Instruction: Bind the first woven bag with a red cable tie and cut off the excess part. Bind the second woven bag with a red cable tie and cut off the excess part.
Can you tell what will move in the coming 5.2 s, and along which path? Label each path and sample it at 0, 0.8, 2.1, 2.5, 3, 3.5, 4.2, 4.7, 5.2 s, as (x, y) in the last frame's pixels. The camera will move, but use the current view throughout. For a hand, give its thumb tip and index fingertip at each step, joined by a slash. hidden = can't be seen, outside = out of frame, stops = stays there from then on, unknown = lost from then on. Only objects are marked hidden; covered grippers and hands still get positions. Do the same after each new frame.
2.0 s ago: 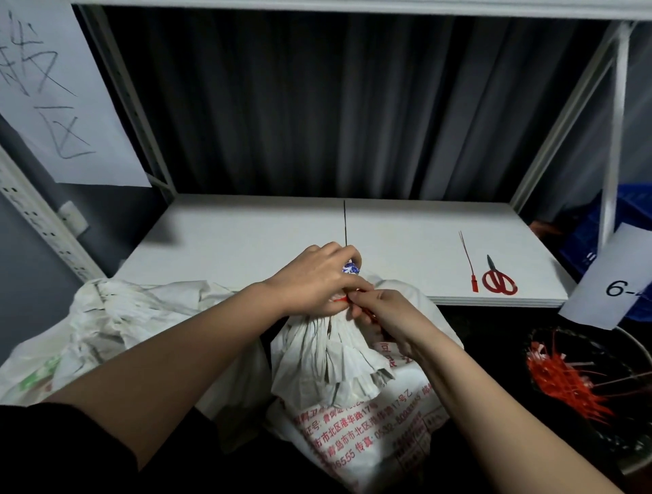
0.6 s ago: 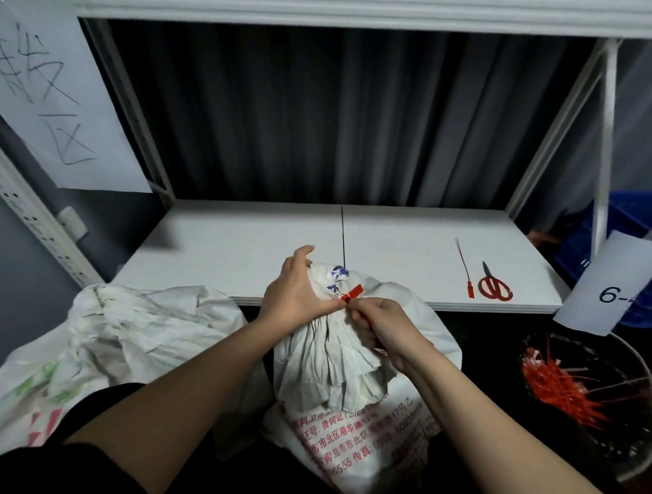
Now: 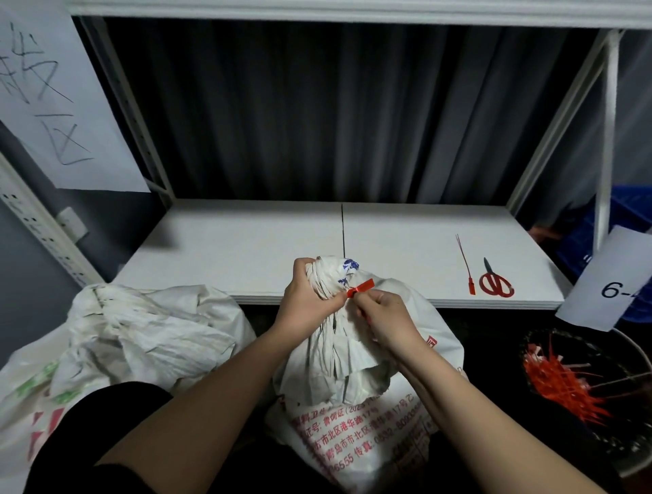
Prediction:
white woven bag with red print: (362, 387) (360, 380) (360, 383) (399, 380) stops
red cable tie: (354, 291) (370, 290) stops
red cable tie: (468, 270) (468, 270) (468, 270) (468, 270) (468, 270) (468, 270) (475, 268) (469, 265) (466, 211)
left hand: (345, 291)/(319, 264) (346, 329)/(322, 295) (317, 320)/(314, 293) (364, 209)/(372, 215) (486, 233)/(495, 238) (476, 268)/(483, 265) (463, 282)/(465, 278) (465, 266)/(465, 274) (466, 219)/(470, 218)
right hand: (354, 298)/(361, 313) (358, 317)/(365, 287) (390, 322)/(392, 300) (449, 280)/(438, 283) (514, 259)/(503, 263) (495, 281)/(488, 280) (481, 295)/(474, 286) (480, 281)/(474, 274) (468, 228)/(463, 231)

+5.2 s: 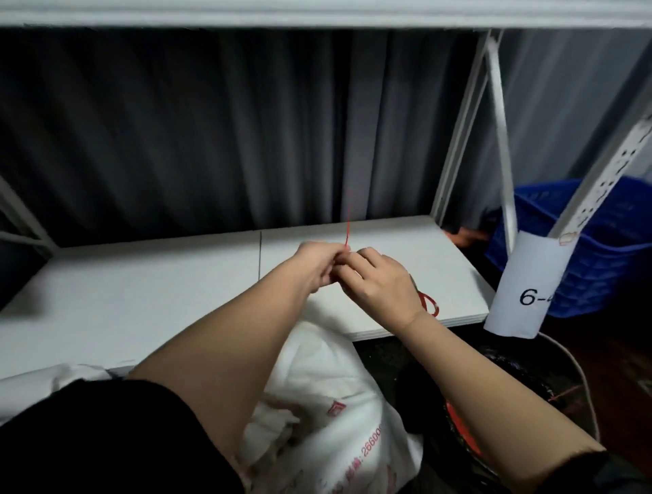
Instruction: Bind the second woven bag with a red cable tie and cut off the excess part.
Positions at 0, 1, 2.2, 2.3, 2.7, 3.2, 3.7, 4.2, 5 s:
white woven bag with green print: (41, 387) (41, 387) outside outside outside outside outside outside outside
red cable tie: (346, 244) outside outside outside outside outside outside outside outside
left hand: (349, 253)/(349, 253) outside outside outside outside outside outside outside outside
right hand: (348, 265)/(344, 269) outside outside outside outside outside outside outside outside

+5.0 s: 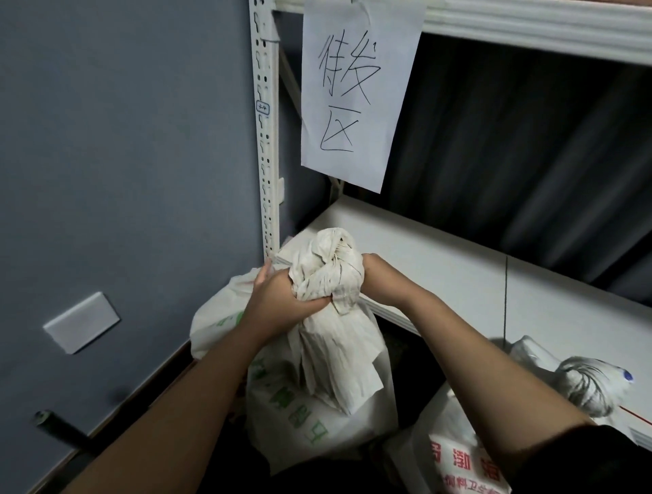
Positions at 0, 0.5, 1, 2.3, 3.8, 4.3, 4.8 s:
white woven bag with green print: (301, 367) (304, 365) (307, 365) (310, 366) (320, 383) stops
red cable tie: (298, 284) (246, 305) (252, 302) (356, 296) (336, 300) (342, 292) (341, 292)
left hand: (333, 292)/(328, 276) (328, 279)/(312, 269) (334, 287)/(309, 260) (335, 291)/(312, 278) (311, 274)/(322, 290) (321, 281)/(330, 284) (320, 284)/(324, 283)
right hand: (350, 281)/(353, 287) (365, 275)/(364, 280) (370, 276)/(368, 285) (325, 282)/(344, 282) (357, 304)/(363, 293) (355, 299)/(354, 281) (355, 303)/(361, 290)

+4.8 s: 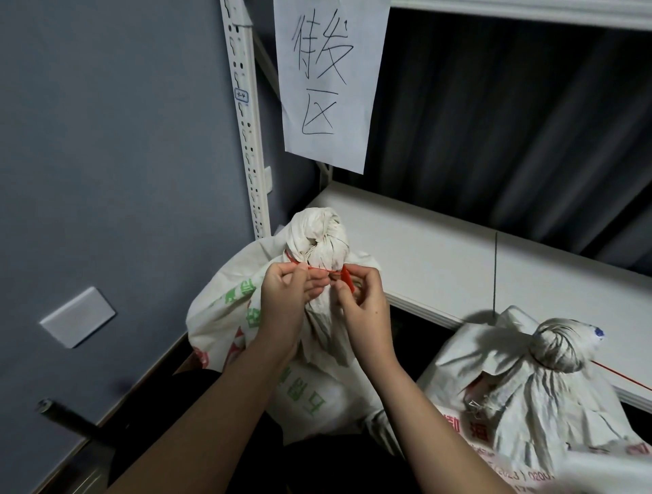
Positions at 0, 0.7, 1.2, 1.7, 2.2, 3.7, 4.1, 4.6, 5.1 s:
red cable tie: (324, 270) (326, 270) (322, 276) (323, 277) (323, 283) (320, 279) stops
left hand: (303, 263)/(307, 262) (305, 265)/(308, 268) (309, 270)/(314, 278) (310, 272)/(315, 280) (309, 274)/(315, 282) (317, 277)/(304, 290) (317, 278)/(302, 292) (312, 275)/(296, 293) (310, 275)/(293, 294)
right hand: (338, 279)/(343, 267) (358, 276)/(346, 269) (337, 278)/(337, 277) (338, 276)/(332, 279) (333, 278)/(332, 301) (326, 281)/(328, 298) (326, 285)/(331, 299) (322, 279)/(329, 296) (324, 282)/(324, 301)

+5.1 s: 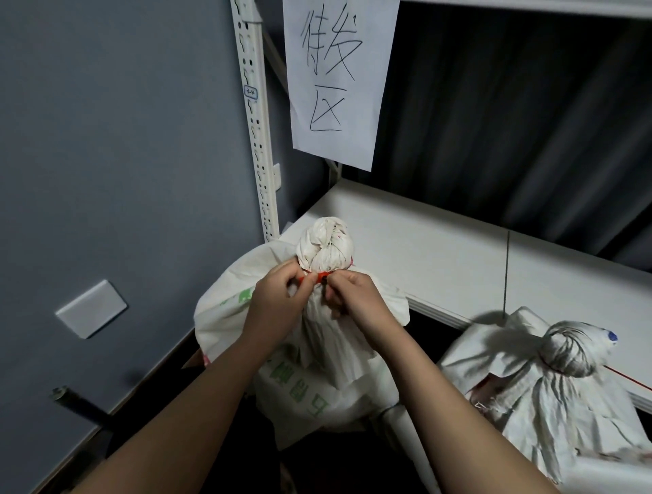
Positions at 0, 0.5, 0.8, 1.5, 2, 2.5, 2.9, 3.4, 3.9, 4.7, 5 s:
red cable tie: (321, 276) (319, 274) (321, 275) (321, 274) (314, 269) (313, 276) (318, 278) (318, 282) (311, 285) (314, 280) (314, 280)
left hand: (315, 272)/(297, 291) (315, 274)/(308, 289) (313, 278)/(307, 292) (307, 277)/(301, 296) (300, 266)/(298, 287) (310, 274)/(308, 284) (312, 275)/(304, 288) (315, 281)/(307, 288) (313, 285)/(308, 291) (308, 278)/(297, 289) (309, 278)/(297, 290)
right hand: (328, 279)/(328, 298) (331, 273)/(332, 287) (329, 279)/(325, 293) (325, 281)/(323, 292) (318, 281)/(315, 293) (324, 274)/(323, 298) (324, 280)/(329, 305) (327, 284)/(329, 306) (322, 286)/(318, 309) (316, 285)/(328, 308) (318, 285)/(326, 309)

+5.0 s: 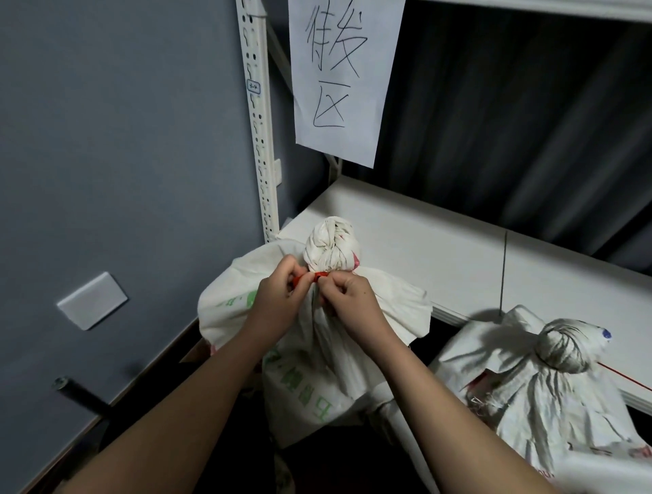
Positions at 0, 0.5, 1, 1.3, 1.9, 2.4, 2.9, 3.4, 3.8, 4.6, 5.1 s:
red cable tie: (317, 275) (317, 272) (332, 282) (324, 271) (311, 281) (316, 285) (316, 285) (316, 285) (316, 285) hidden hidden
left hand: (312, 273)/(300, 284) (310, 270)/(299, 279) (325, 284)/(315, 287) (317, 275)/(310, 281) (303, 282)/(297, 286) (295, 267)/(298, 264) (428, 247)/(431, 250) (647, 281)/outside outside outside outside
right hand: (320, 280)/(328, 303) (320, 276)/(322, 298) (338, 286)/(351, 303) (332, 276)/(347, 288) (321, 288)/(330, 301) (355, 272)/(348, 295) (462, 260)/(466, 273) outside outside outside outside

